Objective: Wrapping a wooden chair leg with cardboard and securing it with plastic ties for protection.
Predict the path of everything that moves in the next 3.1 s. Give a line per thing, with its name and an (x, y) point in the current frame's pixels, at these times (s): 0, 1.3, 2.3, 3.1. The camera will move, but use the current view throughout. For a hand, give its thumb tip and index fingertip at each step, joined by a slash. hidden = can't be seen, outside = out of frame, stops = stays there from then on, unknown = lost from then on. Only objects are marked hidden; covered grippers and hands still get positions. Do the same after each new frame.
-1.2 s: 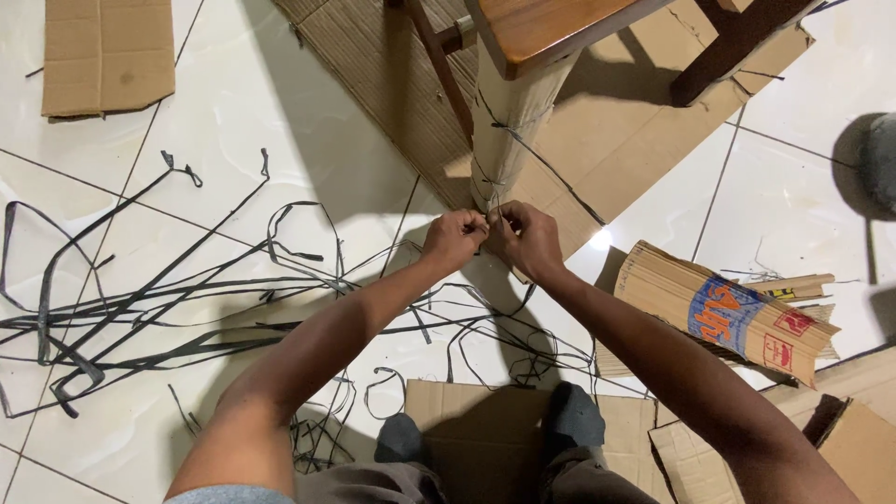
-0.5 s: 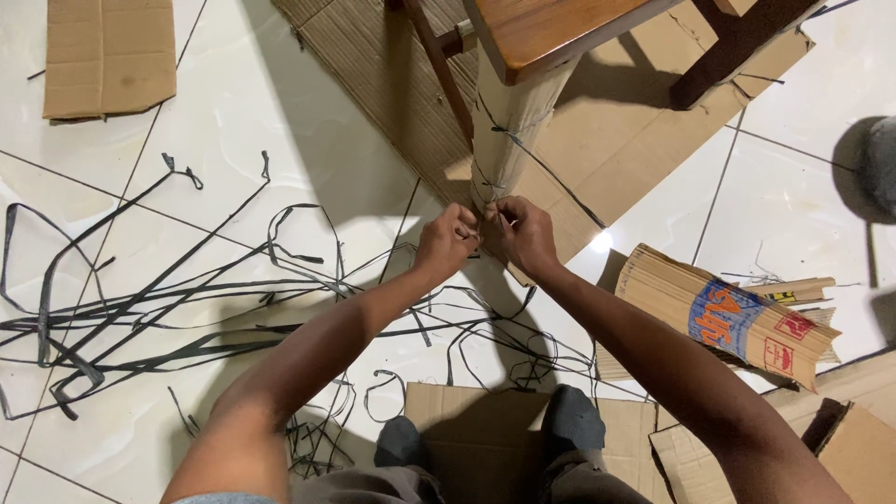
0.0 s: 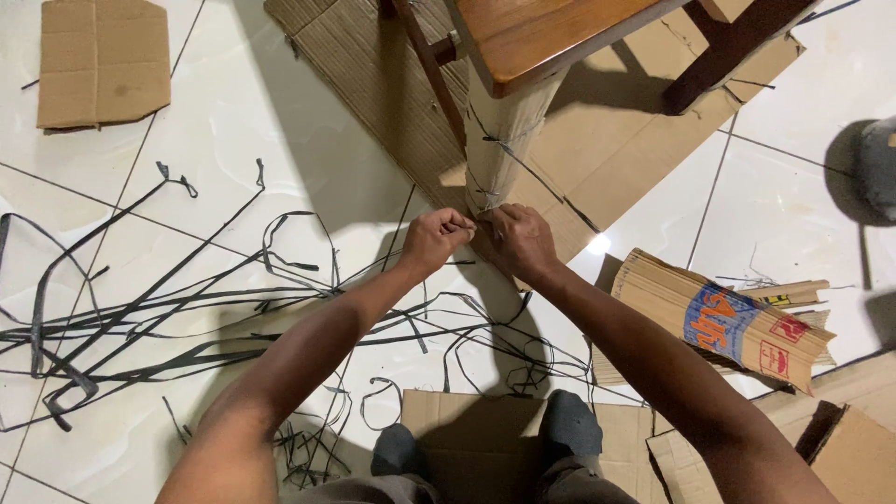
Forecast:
left hand: (467, 235)/(466, 231) (474, 208)/(469, 228) (473, 215)/(463, 214) (462, 201)/(461, 199)

